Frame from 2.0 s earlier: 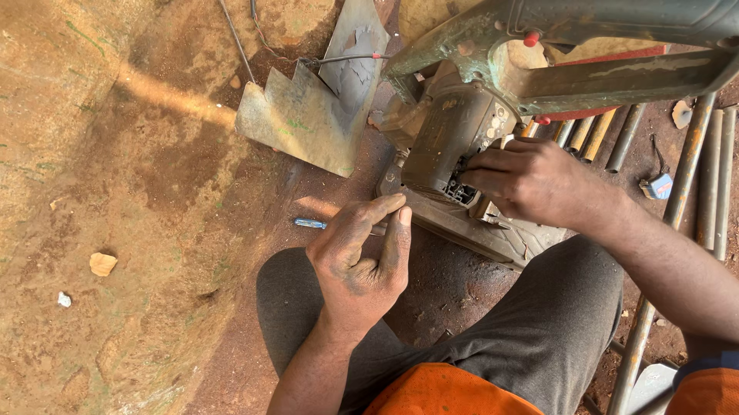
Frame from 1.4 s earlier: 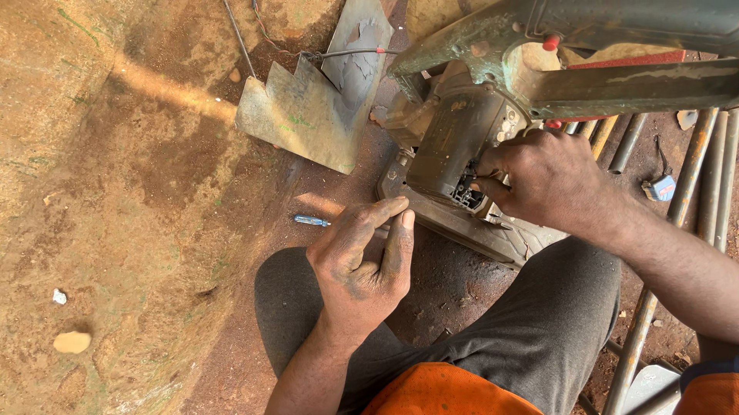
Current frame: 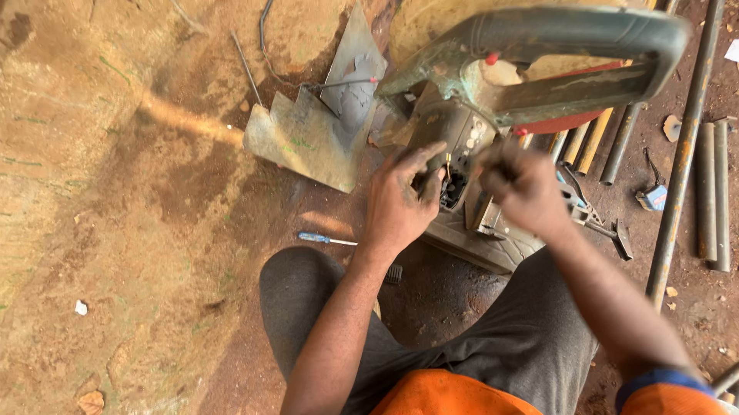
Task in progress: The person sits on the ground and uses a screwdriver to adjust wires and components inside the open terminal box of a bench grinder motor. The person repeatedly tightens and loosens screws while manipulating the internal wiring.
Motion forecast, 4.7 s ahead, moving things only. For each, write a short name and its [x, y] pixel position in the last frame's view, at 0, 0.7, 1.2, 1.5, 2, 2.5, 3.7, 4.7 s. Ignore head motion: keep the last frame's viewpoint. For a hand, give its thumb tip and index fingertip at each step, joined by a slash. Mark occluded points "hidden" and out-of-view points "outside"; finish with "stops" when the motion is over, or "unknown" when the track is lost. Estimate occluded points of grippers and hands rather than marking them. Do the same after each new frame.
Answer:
carbon brush with copper lead and brass terminal: [448, 171] [447, 181] [443, 177] [446, 176] [447, 176] [451, 169] [442, 181] [426, 165]
left hand: [440, 173]/[441, 145] [437, 181]/[445, 148] [431, 185]/[451, 147] [435, 183]/[446, 145] [438, 185]/[445, 144] [436, 175]/[433, 144] [426, 194]/[419, 172] [414, 193]/[408, 171]
right hand: [487, 168]/[476, 169] [451, 196]/[451, 185] [443, 189]/[451, 179] [452, 187]/[453, 181] [446, 187]/[454, 181] [457, 190]/[459, 184] [456, 184]/[451, 178] [452, 170]/[465, 167]

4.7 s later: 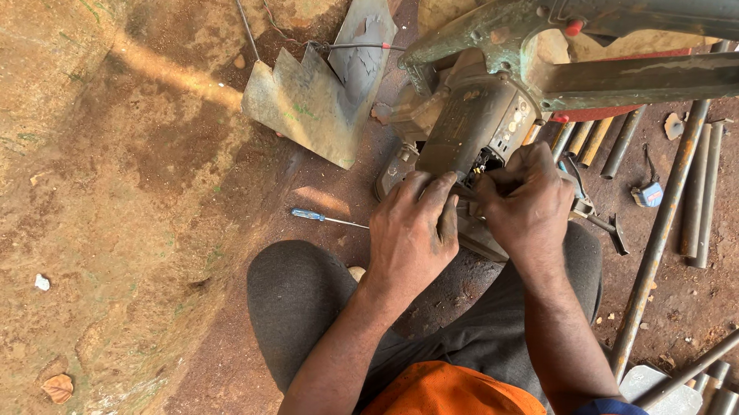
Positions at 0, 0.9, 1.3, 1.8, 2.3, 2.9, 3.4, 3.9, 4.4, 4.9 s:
blue-handled flat screwdriver: [329, 219] [329, 219] [329, 219] [329, 219] [329, 219] [329, 219] [329, 219] [329, 219] [343, 245] [503, 251]
carbon brush with copper lead and brass terminal: [478, 172] [473, 157] [475, 157] [483, 166] [479, 165] [482, 165] [497, 169] stops
left hand: [453, 200]/[449, 174] [448, 207]/[454, 171] [448, 212]/[455, 174] [445, 209]/[452, 175] [451, 213]/[457, 179] [449, 214]/[454, 184] [355, 232]/[357, 212] [311, 291]/[293, 278] [346, 244]/[353, 207] [503, 274]/[507, 278]
right hand: [491, 176]/[511, 174] [487, 161]/[513, 159] [496, 159]/[522, 158] [494, 164]/[506, 162] [495, 157]/[499, 169] [494, 153]/[497, 165] [537, 204]/[547, 203] [405, 279]/[407, 274] [378, 258]/[371, 243] [531, 302]/[563, 245]

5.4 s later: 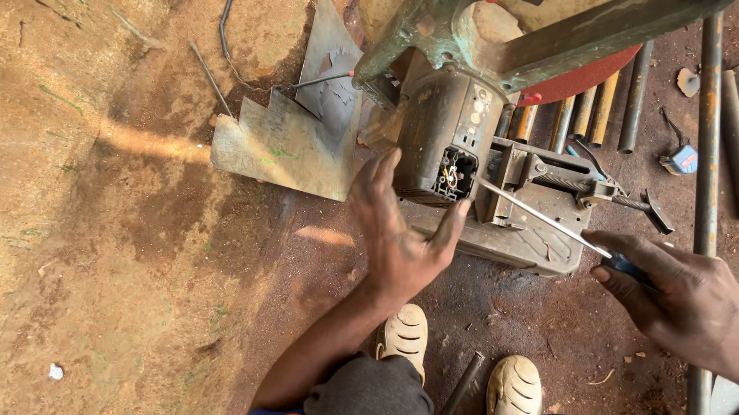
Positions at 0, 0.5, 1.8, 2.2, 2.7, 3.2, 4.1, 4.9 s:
blue-handled flat screwdriver: [560, 228] [570, 225] [608, 229] [616, 232] [628, 235] [642, 239] [590, 239] [527, 184]
left hand: [459, 201]/[396, 155] [456, 188]/[427, 144] [453, 189]/[426, 144] [453, 188]/[427, 144] [451, 189]/[431, 148] [457, 202]/[431, 159] [452, 194]/[425, 154] [453, 195]/[420, 153]
right hand: [599, 271]/[594, 242] [610, 259]/[596, 227] [679, 275]/[654, 247] [670, 260]/[670, 248] [671, 241]/[686, 260] [662, 255]/[671, 250] [615, 263]/[614, 240] [538, 219]/[539, 220]

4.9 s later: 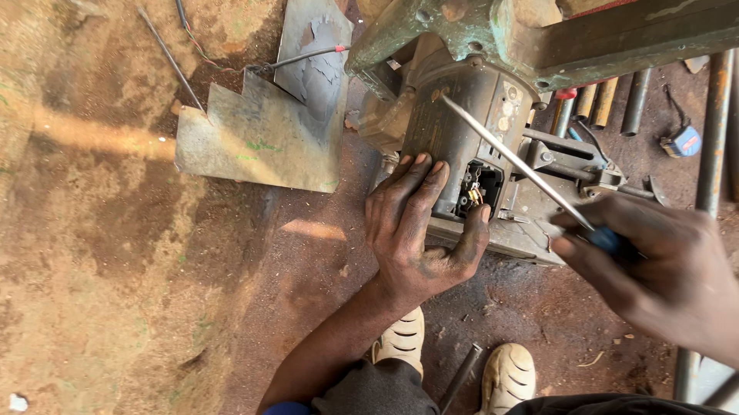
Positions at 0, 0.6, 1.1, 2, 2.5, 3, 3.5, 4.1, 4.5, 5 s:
blue-handled flat screwdriver: [543, 184] [448, 129] [482, 101] [406, 200] [480, 126] [516, 129] [503, 153] [485, 177] stops
carbon brush with copper lead and brass terminal: [475, 195] [469, 192] [465, 190] [442, 196] [428, 200] [416, 201] [429, 201] [413, 198] [415, 199] [419, 203]
left hand: [476, 213]/[439, 167] [473, 215]/[449, 177] [476, 209]/[469, 199] [446, 222]/[431, 212] [437, 210]/[434, 229] [417, 211]/[423, 218] [426, 220]/[430, 222] [408, 211]/[397, 226] [409, 218]/[390, 220] [417, 221]/[397, 227]
right hand: [570, 237]/[567, 235] [490, 199]/[492, 207] [489, 200]/[477, 186] [451, 202]/[448, 191] [482, 194]/[482, 179] [516, 193]/[514, 179] [507, 203]/[498, 180] [527, 222]/[503, 182] [535, 222]/[512, 181] [535, 223]/[510, 181]

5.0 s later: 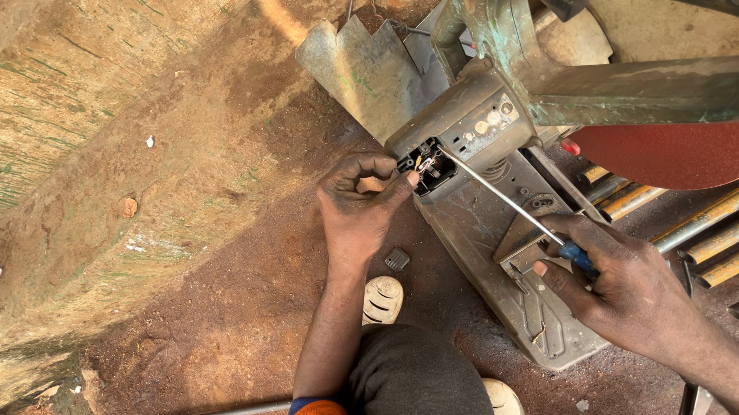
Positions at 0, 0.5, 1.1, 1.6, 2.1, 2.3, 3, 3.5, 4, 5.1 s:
blue-handled flat screwdriver: [520, 211] [519, 216] [513, 219] [511, 224] [494, 221] [492, 223] [487, 229] [495, 237] [527, 236] [520, 190]
left hand: [413, 176]/[396, 169] [411, 177]/[415, 171] [409, 177]/[411, 170] [412, 176]/[415, 169] [411, 176]/[410, 166] [411, 174]/[409, 170] [420, 174]/[421, 164] [422, 174]/[419, 163] [423, 171]/[424, 157] [418, 181]/[414, 180]
right hand: [534, 276]/[543, 229] [532, 279]/[544, 237] [550, 267]/[541, 230] [542, 265]/[530, 237] [549, 281]/[517, 231] [562, 293]/[519, 237] [553, 310]/[518, 256] [539, 292]/[517, 259] [544, 291]/[548, 267] [611, 245]/[563, 200]

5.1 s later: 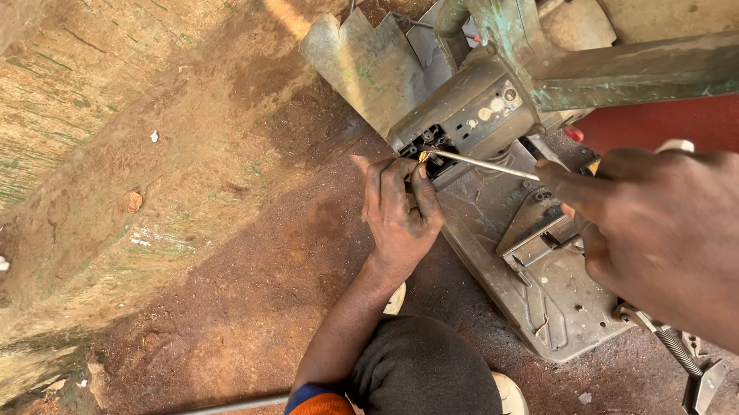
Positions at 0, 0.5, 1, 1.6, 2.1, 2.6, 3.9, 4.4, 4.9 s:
blue-handled flat screwdriver: [520, 174] [512, 190] [502, 202] [516, 186] [516, 194] [511, 195] [610, 215] [607, 218] [610, 229]
carbon brush with copper lead and brass terminal: [425, 156] [424, 153] [424, 154] [424, 156] [427, 153] [426, 152] [436, 149] stops
left hand: [419, 167]/[415, 166] [421, 166]/[414, 164] [421, 166]/[414, 163] [421, 167]/[415, 164] [421, 166]/[415, 164] [420, 162]/[415, 162] [422, 158]/[424, 150] [421, 161]/[423, 150] [420, 166]/[429, 156]
right hand: [609, 224]/[562, 182] [585, 239]/[553, 198] [569, 251]/[535, 215] [593, 238]/[556, 192] [584, 250]/[549, 205] [578, 255]/[547, 207] [656, 266]/[647, 230] [656, 274]/[648, 240] [641, 277]/[638, 247]

